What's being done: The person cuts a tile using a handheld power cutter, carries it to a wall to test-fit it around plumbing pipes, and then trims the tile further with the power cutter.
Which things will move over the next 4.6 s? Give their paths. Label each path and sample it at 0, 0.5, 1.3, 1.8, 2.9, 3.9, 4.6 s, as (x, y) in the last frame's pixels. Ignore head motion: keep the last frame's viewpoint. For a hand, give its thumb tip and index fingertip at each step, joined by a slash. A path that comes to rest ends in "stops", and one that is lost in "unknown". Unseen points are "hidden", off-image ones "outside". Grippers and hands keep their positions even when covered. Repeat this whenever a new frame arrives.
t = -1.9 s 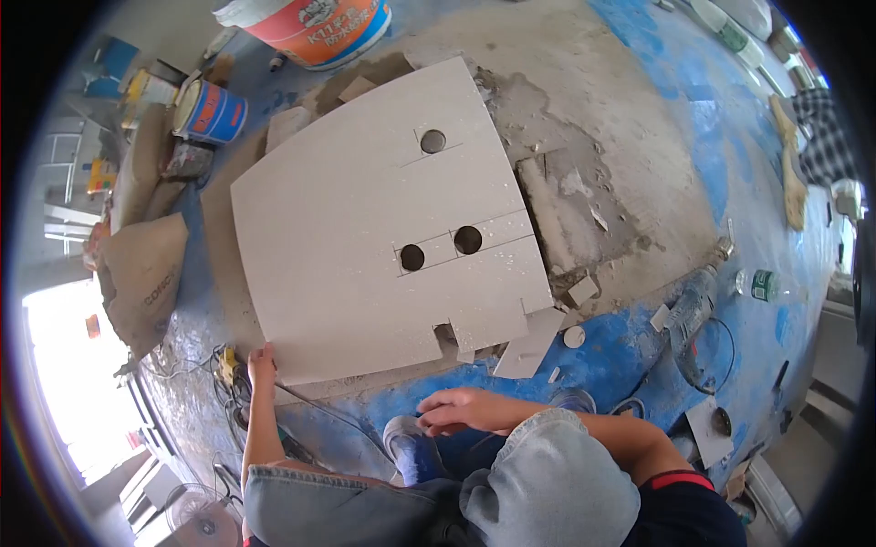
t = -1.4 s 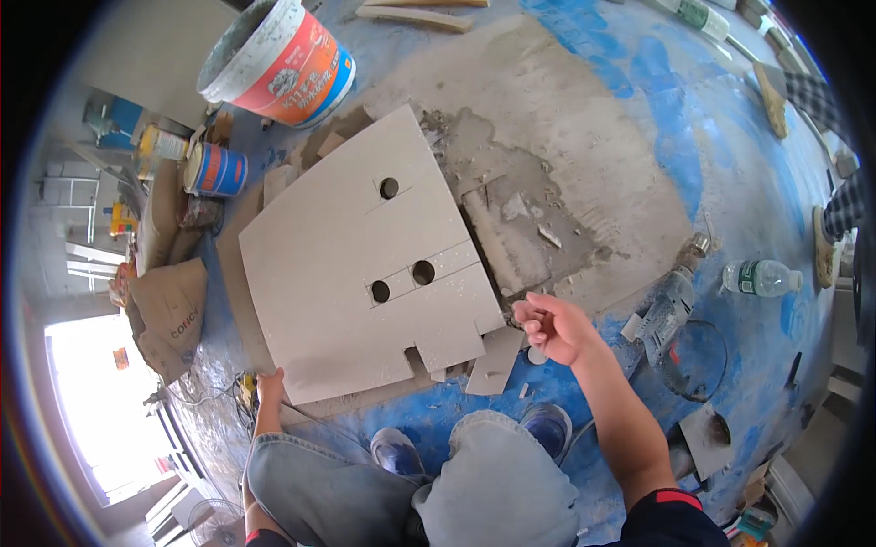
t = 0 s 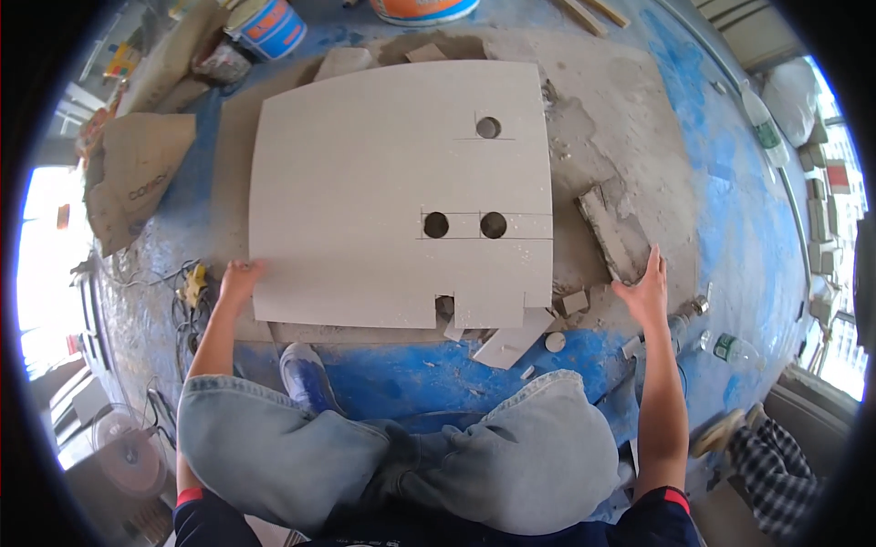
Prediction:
large beige tile with round holes: (404, 196) (411, 198) (426, 195) (423, 197) (421, 185) (425, 191) (425, 191)
handheld power cutter with blue handle: (640, 472) (640, 472) (640, 472) (640, 472) (630, 477) (404, 324) (452, 210)
long dusty grey brick: (609, 235) (647, 247) stops
left hand: (262, 259)/(247, 262) (299, 149)/(302, 94) (341, 161)/(343, 99) (308, 148)/(328, 94) (318, 156)/(338, 85) (386, 72)/(382, 52) (381, 70)/(378, 61)
right hand: (619, 283)/(659, 243) (641, 338)/(684, 325) outside (644, 512)/(635, 516) (622, 496)/(617, 498) (522, 534)/(507, 469) (496, 403)/(499, 389)

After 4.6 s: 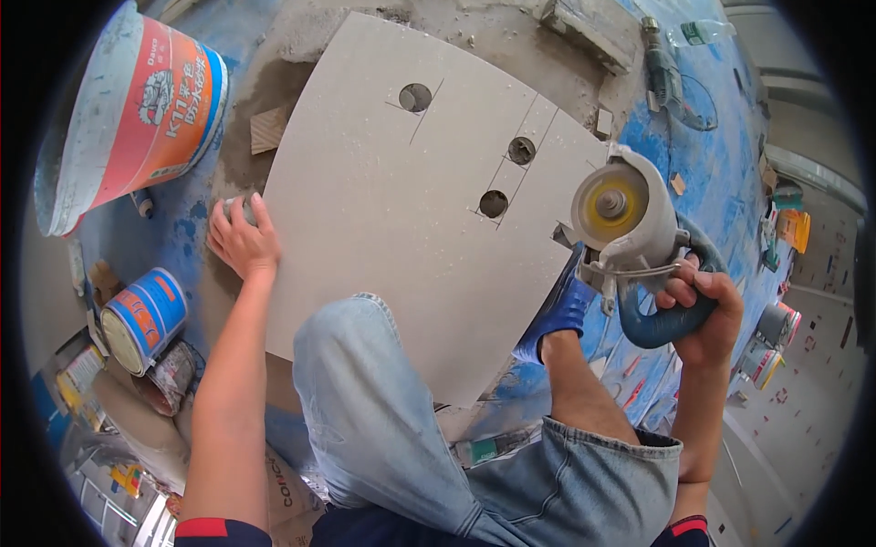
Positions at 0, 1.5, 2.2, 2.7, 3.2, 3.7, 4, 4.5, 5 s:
handheld power cutter with blue handle: (641, 246) (592, 120) (590, 121) (588, 121) stops
right hand: (708, 275)/(695, 262) (623, 144)/(625, 135) (616, 143)/(618, 135) (614, 142)/(616, 133) stops

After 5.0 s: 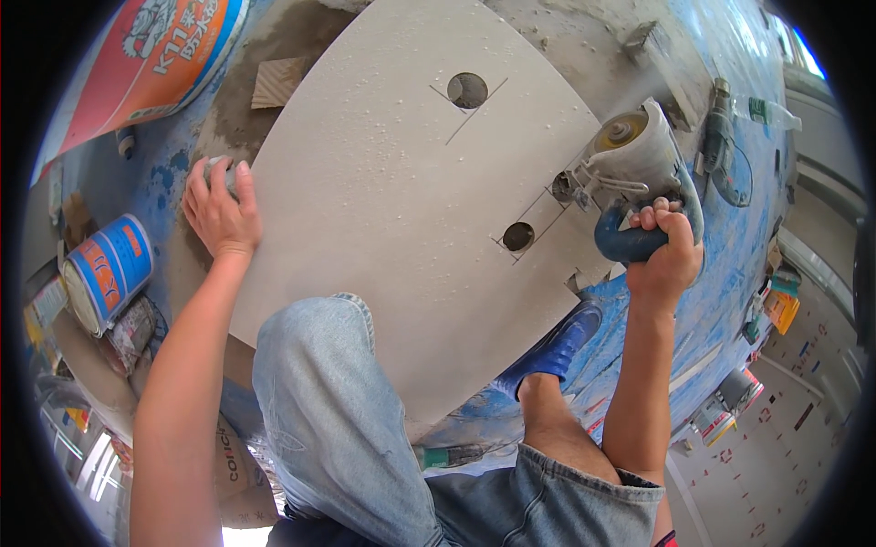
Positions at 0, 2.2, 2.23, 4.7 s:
handheld power cutter with blue handle: (642, 179) (622, 193) (622, 193) (615, 204)
right hand: (667, 211)/(669, 203) (653, 229)/(660, 220) (653, 230)/(660, 221) (648, 242)/(654, 228)

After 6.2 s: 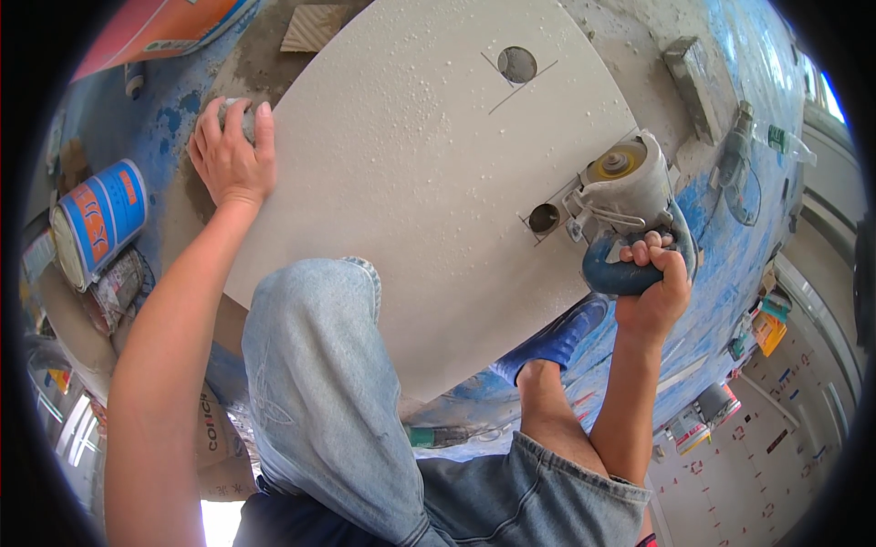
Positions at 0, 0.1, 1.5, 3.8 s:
handheld power cutter with blue handle: (630, 208) (630, 209) (614, 227) (594, 240)
right hand: (659, 249)/(666, 240) (658, 249)/(665, 240) (648, 265)/(655, 255) (625, 282)/(633, 272)

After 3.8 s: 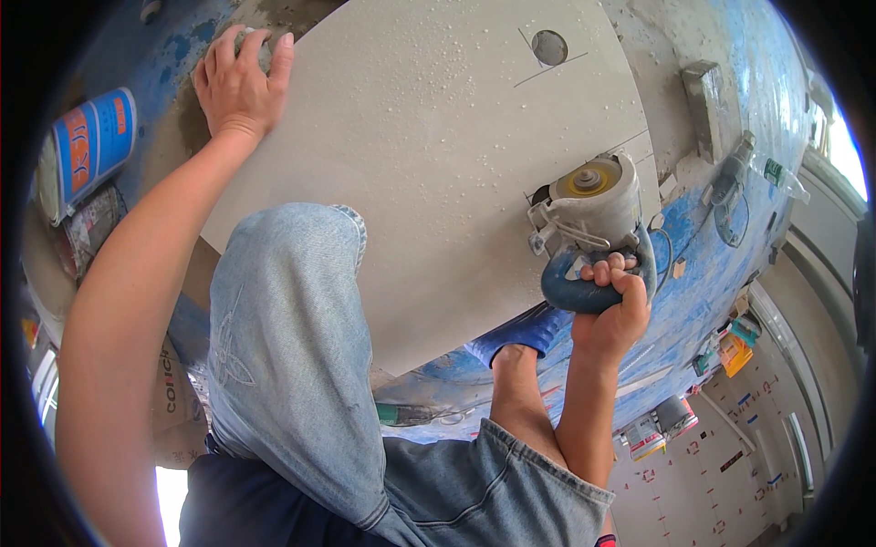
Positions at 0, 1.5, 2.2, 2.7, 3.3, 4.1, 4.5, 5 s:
handheld power cutter with blue handle: (593, 227) (684, 240) (682, 214) (681, 213) (679, 211) stops
right hand: (618, 271)/(627, 264) (690, 283)/(699, 273) (691, 251)/(697, 246) (690, 247)/(696, 243) stops

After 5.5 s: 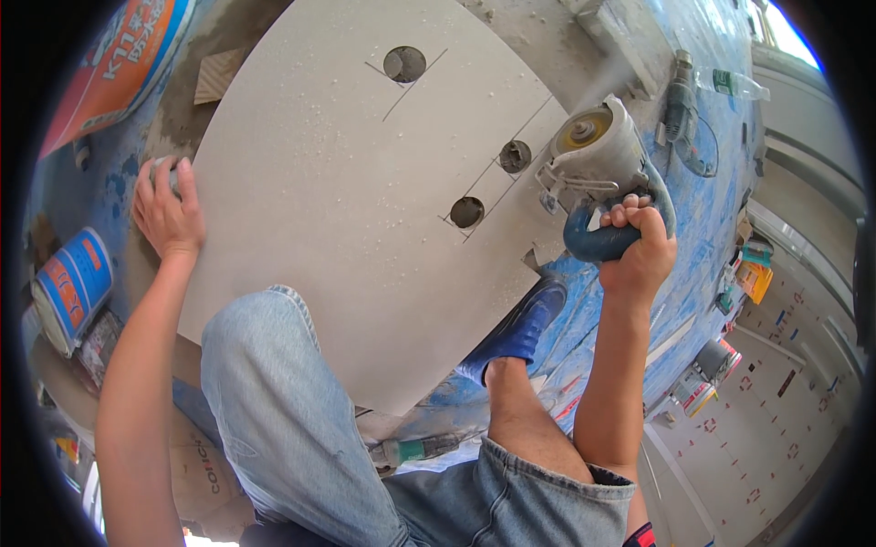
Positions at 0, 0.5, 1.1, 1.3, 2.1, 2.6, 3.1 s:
handheld power cutter with blue handle: (606, 178) (600, 186) (591, 195) (590, 195) (584, 198) stops
right hand: (636, 209)/(641, 205) (632, 219)/(636, 211) (625, 228)/(630, 216) unknown

